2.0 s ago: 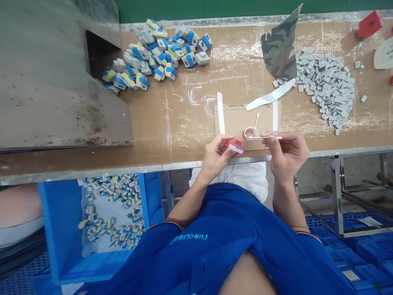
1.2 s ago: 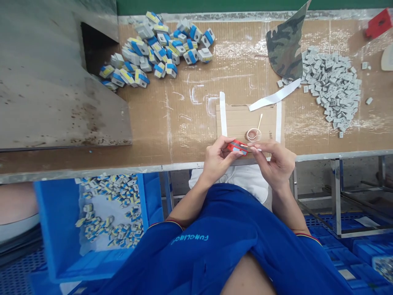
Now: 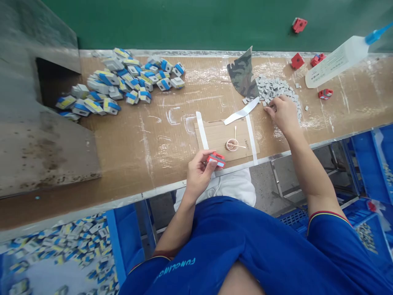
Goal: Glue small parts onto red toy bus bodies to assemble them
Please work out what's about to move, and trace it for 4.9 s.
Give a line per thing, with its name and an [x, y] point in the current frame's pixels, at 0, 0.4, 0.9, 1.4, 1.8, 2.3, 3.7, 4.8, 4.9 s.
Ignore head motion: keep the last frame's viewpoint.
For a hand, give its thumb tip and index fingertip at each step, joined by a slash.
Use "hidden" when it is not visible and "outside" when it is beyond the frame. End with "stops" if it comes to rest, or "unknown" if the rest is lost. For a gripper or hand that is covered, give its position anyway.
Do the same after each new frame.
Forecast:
red toy bus body: [216, 160] [216, 162] [220, 161] [219, 163] [219, 161] [224, 167] stops
small light gray plastic part: hidden [273, 107] [242, 158] [226, 163] [224, 162] hidden hidden hidden hidden
left hand: [217, 160]/[216, 154] [218, 162]/[217, 155] [225, 171]/[221, 154] [227, 172]/[223, 157] [227, 170]/[222, 155] [228, 177]/[229, 162] [227, 176]/[226, 160] stops
right hand: [267, 108]/[267, 108] [273, 111]/[270, 107] [242, 159]/[241, 156] [227, 165]/[228, 167] [227, 165]/[224, 170] [228, 171]/[231, 174] [228, 171]/[229, 177] [228, 173]/[227, 179] [228, 175]/[225, 179]

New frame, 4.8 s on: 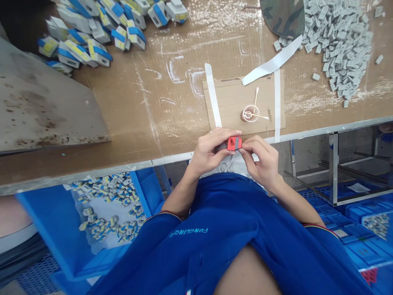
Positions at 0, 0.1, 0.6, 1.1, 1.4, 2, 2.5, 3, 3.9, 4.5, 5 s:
red toy bus body: [235, 143] [235, 144] [234, 145] [233, 143] [232, 141] [233, 140] [233, 147] [231, 151] stops
left hand: [238, 154]/[242, 135] [239, 154]/[242, 133] [237, 155]/[242, 139] [236, 154]/[240, 137] [236, 155]/[238, 133] [236, 152]/[237, 135] [235, 159]/[240, 137] [234, 158]/[240, 143] [234, 162]/[238, 143] stops
right hand: [241, 150]/[240, 156] [242, 151]/[238, 156] [241, 152]/[240, 160] [240, 151]/[239, 158] [240, 151]/[240, 156] [238, 149]/[244, 157] [238, 153]/[242, 158] [237, 152]/[241, 164] [237, 156]/[241, 166] stops

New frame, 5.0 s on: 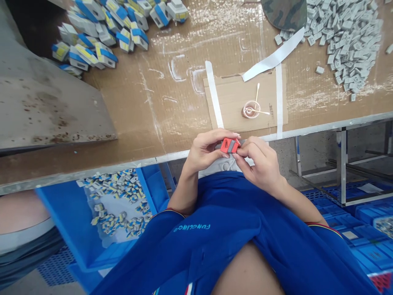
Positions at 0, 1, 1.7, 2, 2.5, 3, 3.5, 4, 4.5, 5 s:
red toy bus body: [230, 146] [232, 147] [233, 134] stops
cotton swab: [260, 111] [260, 111] [258, 108] [262, 105] [270, 105] [257, 127] [252, 130] [249, 129] [250, 132] [250, 135]
small light gray plastic part: hidden [234, 142] [235, 129] [236, 130] stops
left hand: [234, 159]/[239, 138] [234, 160]/[233, 140] [238, 149]/[237, 126] [238, 149]/[238, 127] [240, 148]/[239, 126] [240, 147]/[239, 126] [240, 147]/[240, 126] [240, 148]/[239, 126] [240, 147]/[240, 128] [236, 145]/[241, 127]
right hand: [235, 153]/[239, 161] [236, 155]/[239, 151] [261, 111]/[256, 108] [259, 105]/[259, 106] [276, 99]/[278, 106] [258, 130]/[262, 128] [253, 133]/[256, 131] [250, 133]/[253, 131] [251, 136]/[249, 137] [248, 139]/[247, 141]

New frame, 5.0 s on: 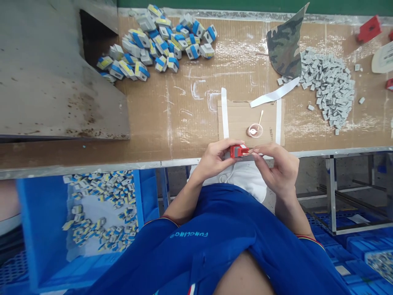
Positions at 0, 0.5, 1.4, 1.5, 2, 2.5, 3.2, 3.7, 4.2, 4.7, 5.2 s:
red toy bus body: [239, 151] [238, 151] [156, 154] [152, 152] [183, 155] [211, 166] [230, 183] [219, 190] [225, 175] [221, 164] [220, 156]
cotton swab: [253, 152] [264, 131] stops
blue, yellow and gray toy head piece: hidden hidden [141, 74] [148, 79] [200, 155] [223, 164] [236, 170] [229, 175] [233, 163] [229, 151] [227, 145]
left hand: [239, 160]/[245, 144] [241, 162]/[243, 145] [160, 162]/[163, 144] [155, 162]/[160, 140] [177, 164]/[192, 141] [209, 175]/[223, 154] [228, 200]/[233, 160] [208, 195]/[222, 159] [216, 178]/[225, 152] [213, 164]/[223, 145] [215, 156]/[227, 138]
right hand: [251, 155]/[251, 157] [268, 133]/[269, 129] [148, 81]/[139, 76] [153, 90]/[139, 79] [198, 168]/[187, 142] [217, 178]/[216, 163] [227, 187]/[239, 165] [209, 201]/[222, 167] [212, 180]/[224, 153] [205, 178]/[229, 132] [205, 168]/[220, 128]

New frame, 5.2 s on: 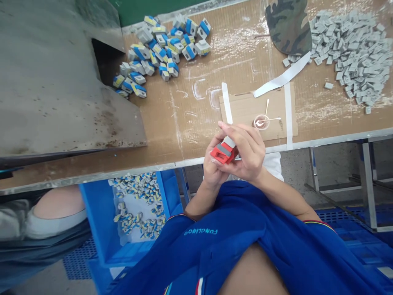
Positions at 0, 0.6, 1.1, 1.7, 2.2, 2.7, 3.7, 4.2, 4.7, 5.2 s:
red toy bus body: [223, 153] [226, 156] [228, 160] [221, 156] [215, 154] [213, 148] [222, 165] [224, 163] [221, 162] [223, 159]
blue, yellow and gray toy head piece: [230, 142] [233, 143] [234, 147] [226, 144] [220, 143] [218, 137] [228, 154] [230, 150] [227, 150] [228, 147]
left hand: [218, 154]/[231, 133] [219, 158]/[227, 138] [220, 158]/[226, 142] [212, 156]/[220, 139] [207, 155]/[216, 138] [206, 151]/[216, 135] [210, 164]/[219, 148] unknown
right hand: [209, 167]/[219, 125] [213, 169]/[215, 131] [215, 177]/[224, 131] [208, 171]/[212, 129] [205, 168]/[210, 124] [201, 160]/[203, 123] [209, 183]/[216, 141] [211, 179]/[215, 139] [210, 178]/[212, 139] [209, 173]/[213, 135]

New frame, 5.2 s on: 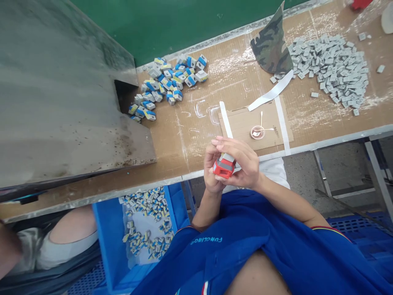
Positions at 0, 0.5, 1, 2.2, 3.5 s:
red toy bus body: [224, 168] [225, 167] [223, 165] [225, 160] [226, 170]
left hand: [217, 171]/[222, 153] [217, 168]/[223, 151] [214, 171]/[222, 148] [217, 162]/[224, 147] [216, 164]/[230, 152]
right hand: [213, 182]/[214, 148] [215, 180]/[215, 146] [214, 178]/[212, 148] [213, 170]/[216, 142] [222, 182]/[215, 144]

